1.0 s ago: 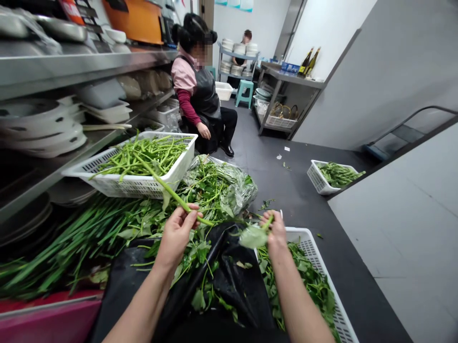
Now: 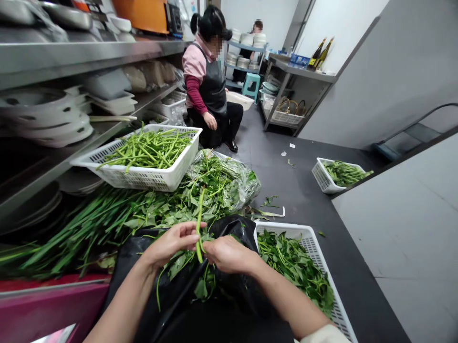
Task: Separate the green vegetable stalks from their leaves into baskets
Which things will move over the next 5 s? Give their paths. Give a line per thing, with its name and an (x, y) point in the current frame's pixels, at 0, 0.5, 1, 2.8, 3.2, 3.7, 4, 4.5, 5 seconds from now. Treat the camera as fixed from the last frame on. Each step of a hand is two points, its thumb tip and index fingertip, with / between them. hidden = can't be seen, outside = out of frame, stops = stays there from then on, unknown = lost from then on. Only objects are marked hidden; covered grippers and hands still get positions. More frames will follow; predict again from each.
green water spinach stalk: (199, 227) (199, 234) (198, 234) (189, 243) (169, 215) (186, 209) (151, 148) hidden hidden
green water spinach stalk: hidden hidden hidden hidden hidden hidden hidden (220, 163) (187, 208)
left hand: (205, 236)/(208, 228) (204, 253)/(212, 239) (200, 251)/(206, 242) (175, 261)/(175, 263) (164, 233)/(160, 235) (175, 217)/(171, 223) (150, 160)/(145, 161) (195, 175)/(195, 175) (188, 199)/(186, 196)
right hand: (210, 255)/(207, 261) (226, 201)/(225, 209) (212, 216)/(214, 225) (226, 178)/(225, 190) (176, 214)/(184, 212) (206, 188)/(207, 200) (217, 188)/(219, 190) (208, 170)/(213, 176) (203, 212)/(201, 217)

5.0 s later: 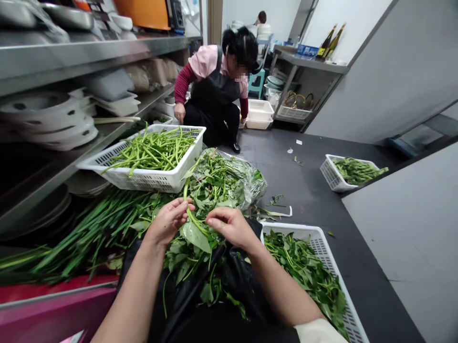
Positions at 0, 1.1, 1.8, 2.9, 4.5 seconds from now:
green water spinach stalk: (191, 213) (191, 207) (198, 224) (218, 227) hidden
left hand: (192, 204)/(190, 200) (199, 210)/(201, 213) (202, 215)/(201, 219) (219, 249)/(222, 248) (147, 158)/(139, 154)
right hand: (209, 219)/(207, 224) (223, 210)/(228, 212) (199, 241)/(205, 249) (230, 220)/(232, 230) (204, 203)/(204, 202)

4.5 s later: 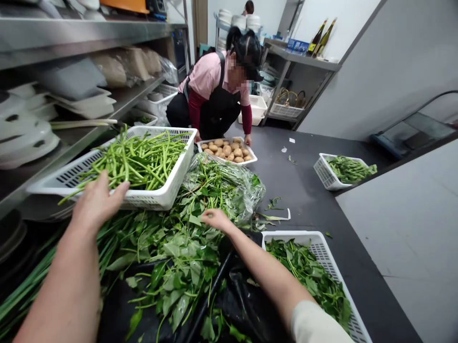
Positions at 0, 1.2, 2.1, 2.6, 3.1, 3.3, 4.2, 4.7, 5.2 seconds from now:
green water spinach stalk: hidden (186, 289) (188, 296) (198, 277) (215, 274) (228, 275) (235, 270) (216, 245) (201, 270)
left hand: (125, 183)/(114, 176) (195, 225)/(204, 228) (186, 237)/(197, 235) (199, 243)/(201, 238) (212, 252)/(212, 247) (229, 260)/(226, 251) (244, 311)/(242, 326) (236, 296)/(239, 307) (215, 280)/(213, 280)
right hand: (202, 223)/(201, 221) (235, 251)/(230, 264) (249, 261)/(252, 266) (214, 296)/(223, 305) (298, 263)/(299, 263) (252, 285)/(251, 286) (233, 294)/(240, 297) (231, 276)/(229, 283) (222, 294)/(223, 301)

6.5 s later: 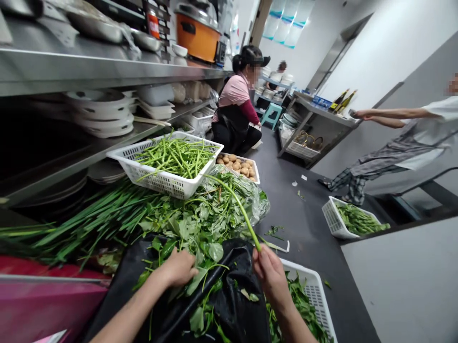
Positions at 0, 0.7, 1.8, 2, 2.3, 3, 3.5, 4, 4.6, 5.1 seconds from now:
green water spinach stalk: hidden hidden (227, 233) (224, 236) (220, 234) (199, 230) (206, 242) (216, 228) (215, 239) (206, 264)
left hand: (195, 265)/(193, 267) (194, 204)/(194, 205) (208, 242)/(208, 233) (206, 244)/(203, 238) (199, 254)/(195, 253) (178, 245)/(177, 245) (191, 248)/(188, 255) (207, 238)/(203, 243) (216, 242)/(209, 250) (220, 249)/(215, 256)
right hand: (258, 247)/(252, 260) (229, 226)/(228, 228) (243, 237)/(236, 239) (250, 238)/(241, 236) (252, 234)/(246, 235) (263, 236)/(262, 224) (226, 238)/(223, 243) (316, 260)/(318, 263) (203, 258)/(202, 264) (222, 230)/(219, 217)

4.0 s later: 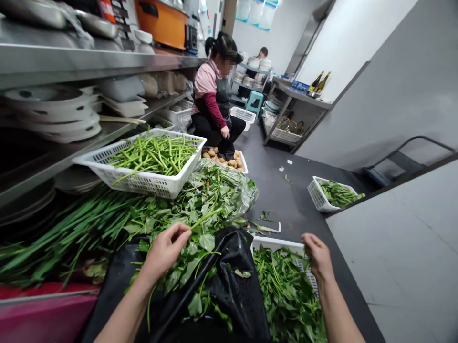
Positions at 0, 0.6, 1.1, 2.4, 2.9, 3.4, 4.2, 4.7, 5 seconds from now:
green water spinach stalk: (200, 221) (202, 232) (194, 256) (147, 207) hidden hidden hidden hidden hidden
green water spinach stalk: hidden hidden hidden hidden hidden hidden (145, 148) (166, 220) (164, 222)
left hand: (192, 232)/(189, 237) (202, 234)/(196, 243) (206, 240)/(203, 248) (155, 203)/(154, 206) unknown
right hand: (299, 234)/(301, 237) (191, 252)/(192, 258) (207, 222)/(204, 211) (192, 260)/(198, 279) (205, 216)/(203, 216) (215, 194)/(216, 194) (228, 166)/(224, 171) (221, 223)/(214, 227) (205, 242)/(201, 245)

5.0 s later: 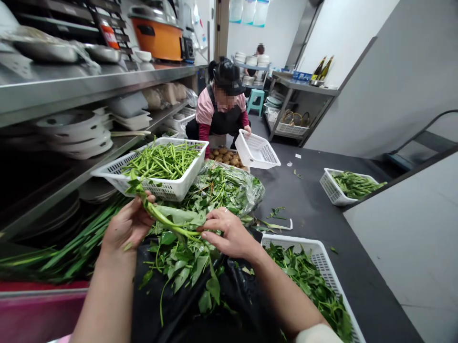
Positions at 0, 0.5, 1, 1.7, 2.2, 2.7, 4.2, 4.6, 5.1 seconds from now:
green water spinach stalk: (163, 219) (139, 199) (151, 200) (165, 204) (191, 217) (187, 210) (186, 234) (207, 210) (203, 216)
left hand: (141, 199)/(145, 193) (144, 200)/(145, 197) (164, 208)/(166, 203) (179, 213)/(177, 211) (224, 226)/(223, 227) (208, 218)/(204, 227) (155, 204)/(153, 208) (196, 227)/(194, 228) (198, 220)/(198, 224)
right hand: (200, 235)/(198, 239) (222, 213)/(223, 220) (196, 231)/(200, 234) (207, 229)/(210, 234) (243, 221)/(248, 229) (294, 242)/(300, 250) (211, 263)/(219, 278) (224, 235)/(223, 250) (204, 245)/(209, 256)

